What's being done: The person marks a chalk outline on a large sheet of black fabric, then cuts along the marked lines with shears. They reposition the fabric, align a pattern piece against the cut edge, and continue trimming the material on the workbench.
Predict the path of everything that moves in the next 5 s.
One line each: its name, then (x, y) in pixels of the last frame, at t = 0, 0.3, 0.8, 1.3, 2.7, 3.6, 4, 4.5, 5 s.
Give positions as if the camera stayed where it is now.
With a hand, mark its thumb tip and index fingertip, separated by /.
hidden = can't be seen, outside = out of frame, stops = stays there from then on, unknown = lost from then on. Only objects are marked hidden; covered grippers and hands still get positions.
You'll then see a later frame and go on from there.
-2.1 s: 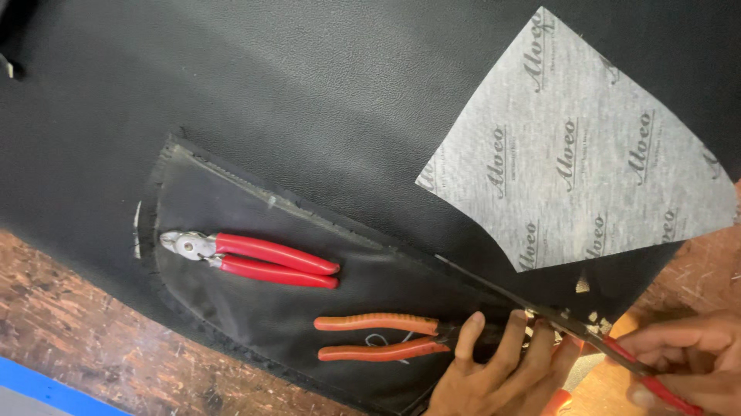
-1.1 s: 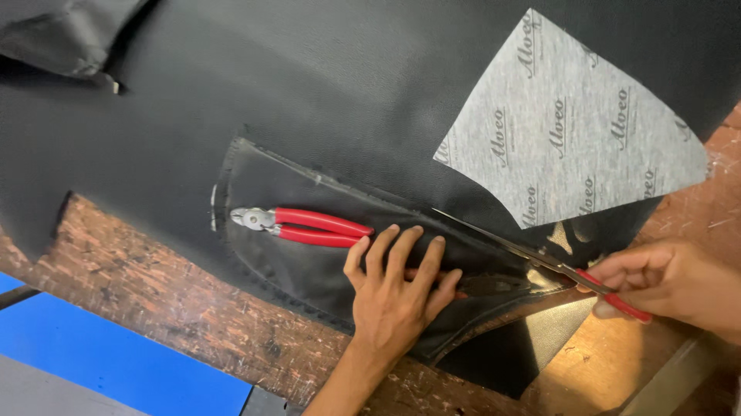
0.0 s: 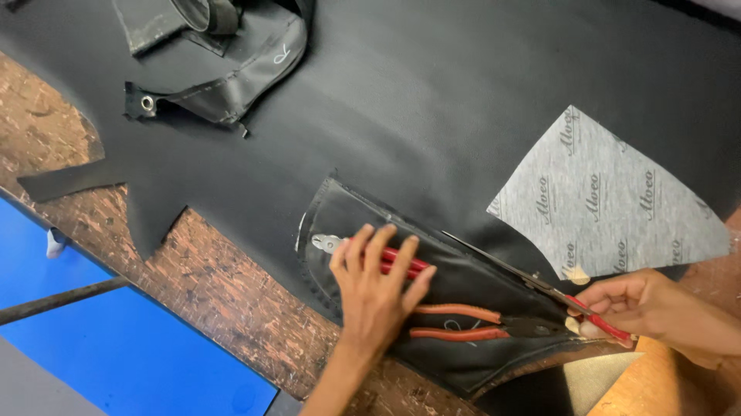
red-handled shears: (538, 285) (527, 276) (516, 266) (504, 259) (474, 243) (469, 234) (487, 232) (505, 182) (478, 118)
left hand: (432, 271)/(413, 241) (429, 266)/(409, 233) (431, 269)/(410, 233) (439, 272)/(414, 237) (387, 230)/(365, 200) (391, 231)/(366, 200) (394, 231)/(368, 200) (396, 230)/(368, 199) (404, 233)/(376, 203)
right hand: (579, 325)/(573, 316) (569, 319)/(556, 302) (559, 308)/(553, 294) (545, 299)/(540, 287) (511, 282)/(508, 269) (502, 268)/(501, 259) (524, 268)/(521, 257) (570, 192)/(557, 183) (529, 83)/(512, 91)

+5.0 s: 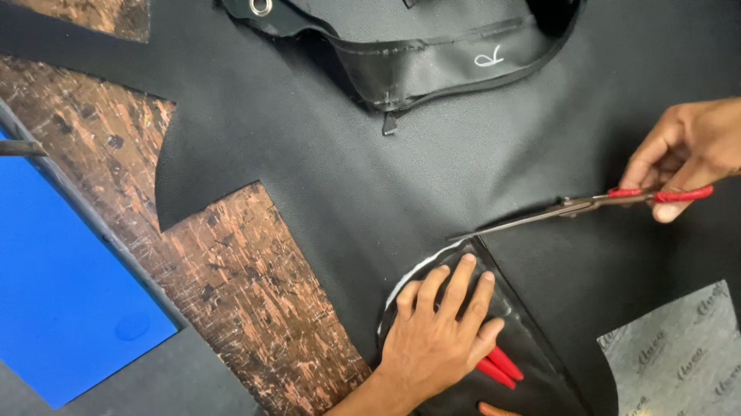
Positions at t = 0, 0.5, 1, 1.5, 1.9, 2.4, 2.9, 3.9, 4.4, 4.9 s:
red-handled shears: (575, 206) (575, 197) (553, 201) (534, 209) (534, 208) (518, 209) (497, 214) (715, 304) outside outside
left hand: (500, 323)/(487, 278) (503, 326)/(489, 279) (504, 328)/(489, 277) (507, 326)/(489, 276) (507, 323)/(489, 276) (505, 321)/(489, 274) (506, 321)/(489, 274) (483, 322)/(479, 281) outside outside
right hand: (659, 213)/(625, 201) (669, 192)/(624, 182) (642, 188)/(604, 182) (619, 195)/(582, 187) (604, 191)/(565, 195) (594, 180)/(561, 183) (568, 192)/(542, 181) outside/(696, 383) outside outside

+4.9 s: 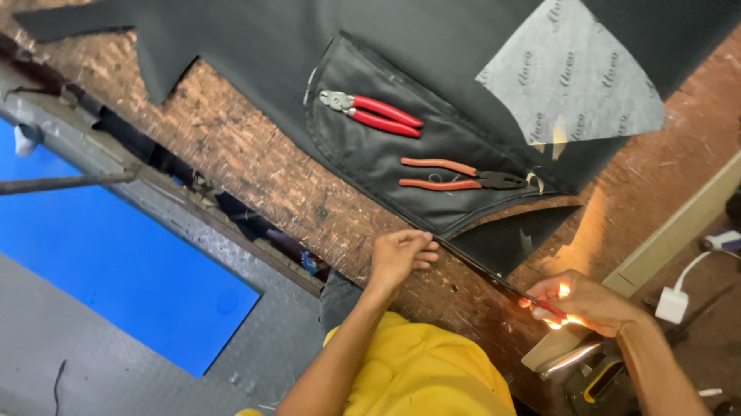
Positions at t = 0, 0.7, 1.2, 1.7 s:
red-handled shears: (498, 281) (487, 271) stops
right hand: (533, 311)/(526, 305) (519, 303)/(511, 297) (520, 304)/(512, 295) (523, 299)/(516, 292)

